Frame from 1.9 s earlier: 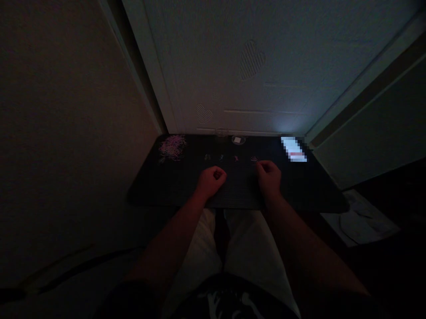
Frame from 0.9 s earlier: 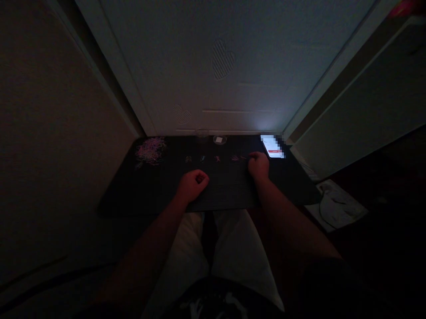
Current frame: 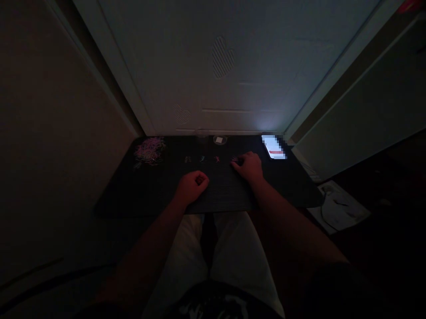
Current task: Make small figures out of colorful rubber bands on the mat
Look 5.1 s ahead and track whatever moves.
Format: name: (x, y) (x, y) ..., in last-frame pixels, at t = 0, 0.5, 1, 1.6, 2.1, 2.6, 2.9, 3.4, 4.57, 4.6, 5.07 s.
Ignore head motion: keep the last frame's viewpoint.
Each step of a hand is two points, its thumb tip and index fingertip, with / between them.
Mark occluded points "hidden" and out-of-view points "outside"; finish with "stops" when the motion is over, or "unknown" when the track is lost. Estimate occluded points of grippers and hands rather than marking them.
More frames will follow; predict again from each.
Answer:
left hand: (208, 181)/(207, 182) (208, 181)/(207, 182) (208, 181)/(207, 181) (208, 182)/(207, 182) (208, 181)/(207, 181) (169, 182)/(165, 176) (156, 181)/(154, 176) (160, 162)/(161, 161) (141, 178)/(137, 173) (141, 180)/(138, 174) (138, 179)/(137, 176)
right hand: (232, 162)/(238, 159) (238, 156)/(239, 159) (244, 152)/(242, 155) (246, 153)/(242, 153) (242, 154)/(242, 154) (248, 158)/(246, 161) (249, 159)/(246, 161) (247, 157)/(245, 161) (229, 198)/(225, 199) (228, 200)/(224, 201) (227, 203)/(224, 204)

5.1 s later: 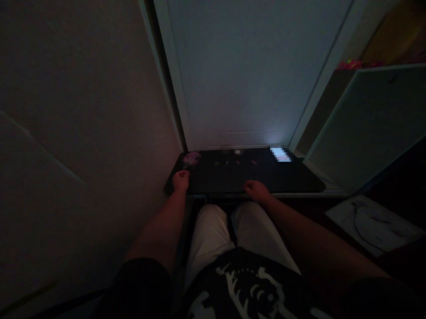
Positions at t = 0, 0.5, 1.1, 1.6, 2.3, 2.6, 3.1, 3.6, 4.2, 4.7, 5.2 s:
small purple rubber band: hidden (186, 162) (228, 170) stops
left hand: (188, 172)/(186, 172) (189, 164)/(188, 164) (227, 172)/(226, 170) (227, 173)/(226, 172) stops
right hand: (246, 188)/(245, 191) (246, 187)/(245, 190) (231, 174)/(229, 170) (230, 172)/(228, 172) stops

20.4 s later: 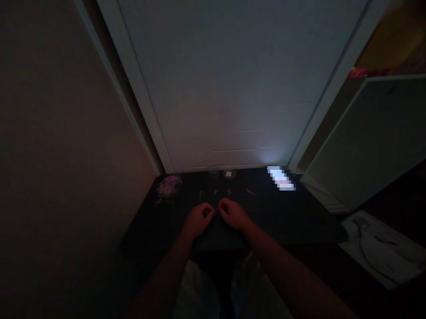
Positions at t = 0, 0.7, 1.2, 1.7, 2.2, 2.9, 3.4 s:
right hand: (220, 210)/(219, 210) (221, 210)/(220, 210) (222, 206)/(222, 207) (225, 201)/(224, 203) (219, 211)/(218, 207) (217, 215)/(217, 212) (219, 214)/(217, 213)

